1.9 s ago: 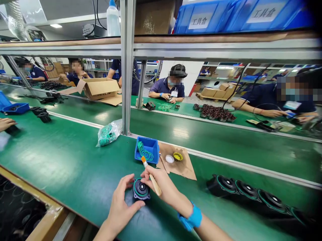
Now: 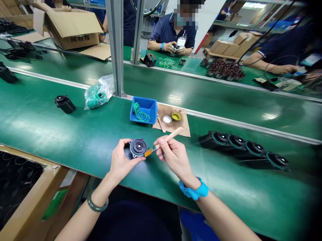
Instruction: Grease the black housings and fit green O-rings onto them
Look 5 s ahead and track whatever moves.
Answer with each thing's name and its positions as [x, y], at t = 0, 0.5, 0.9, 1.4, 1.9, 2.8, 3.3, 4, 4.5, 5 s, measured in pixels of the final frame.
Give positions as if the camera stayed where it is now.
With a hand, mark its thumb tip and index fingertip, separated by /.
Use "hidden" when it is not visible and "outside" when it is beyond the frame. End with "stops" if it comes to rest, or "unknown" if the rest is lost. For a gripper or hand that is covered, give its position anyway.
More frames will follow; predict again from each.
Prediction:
wooden-handled brush: [164, 141] [165, 135] [165, 141] [166, 158] [161, 181] outside [270, 139] [206, 136] [187, 133] [164, 129]
black round housing: [137, 149] [140, 151] [143, 154] [148, 157] [149, 155] [249, 135] [282, 143] [304, 148] stops
black round housing: hidden hidden hidden hidden hidden hidden hidden hidden outside [41, 111]
green O-ring: [138, 147] [141, 150] [144, 154] [151, 158] [152, 155] [257, 134] [292, 143] [316, 146] stops
left hand: [143, 157]/[132, 142] [145, 160]/[134, 144] [147, 163]/[138, 147] [150, 159]/[144, 150] [145, 157]/[142, 147] [202, 138]/[203, 123] [220, 148]/[227, 131] [168, 151]/[167, 136] [143, 126]/[139, 116] [74, 105]/[69, 100]
right hand: [158, 138]/[155, 145] [157, 135]/[154, 139] [155, 141]/[152, 151] [154, 156]/[153, 158] [153, 175]/[150, 175] [321, 194]/[305, 184] [256, 137]/[254, 134] [199, 135]/[193, 133] unknown

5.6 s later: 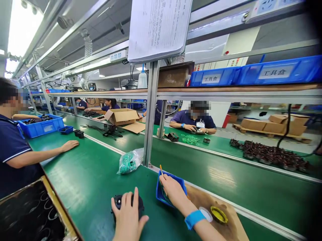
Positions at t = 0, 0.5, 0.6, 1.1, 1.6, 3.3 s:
wooden-handled brush: [163, 181] [180, 181] [194, 193] outside outside hidden
black round housing: [136, 204] outside outside outside outside outside
green O-ring: hidden [170, 185] [177, 195] outside outside outside
left hand: [139, 213]/[138, 188] outside/[166, 221] outside/[164, 219] outside/[165, 230] outside outside/[159, 224]
right hand: [170, 185]/[161, 185] [179, 185]/[177, 188] [180, 194]/[182, 197] outside outside unknown

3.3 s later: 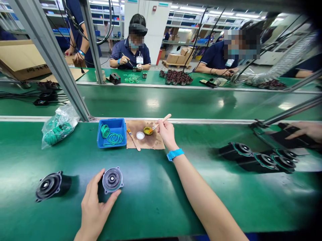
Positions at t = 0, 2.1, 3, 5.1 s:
wooden-handled brush: hidden [165, 122] [142, 160] [142, 205]
black round housing: [112, 180] [111, 185] [110, 185] [115, 188]
green O-ring: [113, 179] [111, 184] [111, 183] [119, 186]
left hand: [116, 188]/[103, 171] [114, 185]/[102, 170] [118, 188]/[104, 174] [122, 191]/[114, 178]

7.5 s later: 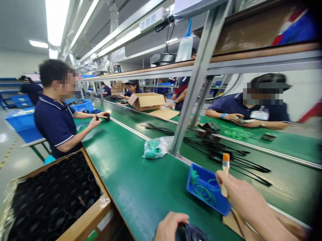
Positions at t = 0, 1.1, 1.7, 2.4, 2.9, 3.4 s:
wooden-handled brush: [225, 175] outside outside outside outside outside
black round housing: [190, 234] outside outside outside outside outside
left hand: outside/[187, 220] outside outside/[184, 211] outside/[189, 226] outside/[198, 237] outside
right hand: [225, 185]/[219, 186] outside outside outside [241, 238]/outside outside

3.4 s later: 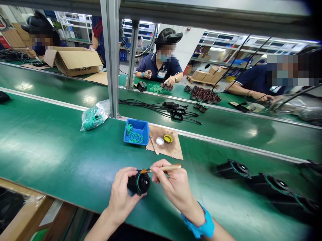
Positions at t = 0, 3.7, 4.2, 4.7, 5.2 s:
wooden-handled brush: [161, 169] hidden hidden [159, 148] [131, 123]
black round housing: [139, 183] [233, 162] stops
black round housing: hidden hidden [34, 131] [45, 128] [124, 165]
green O-ring: [142, 183] hidden hidden hidden [238, 161]

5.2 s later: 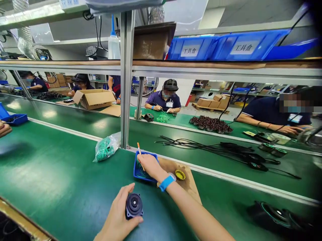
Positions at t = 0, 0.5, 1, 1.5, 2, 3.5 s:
wooden-handled brush: [140, 155] [152, 179] [153, 205] [155, 227] [177, 203] [163, 211]
black round housing: [134, 206] [137, 209] [137, 208] [137, 209] [137, 212] [146, 224]
green O-ring: hidden [141, 198] [137, 207] [138, 208] [139, 210] [148, 225]
left hand: [135, 219]/[135, 186] [138, 222]/[132, 194] [139, 220]/[132, 206] [132, 217]/[135, 226] [142, 224]/[132, 198] [151, 230]/[143, 212]
right hand: [141, 161]/[140, 163] [145, 186]/[148, 185] [141, 222]/[144, 209] [148, 227]/[142, 227] [176, 198]/[162, 194] [153, 209]/[154, 225]

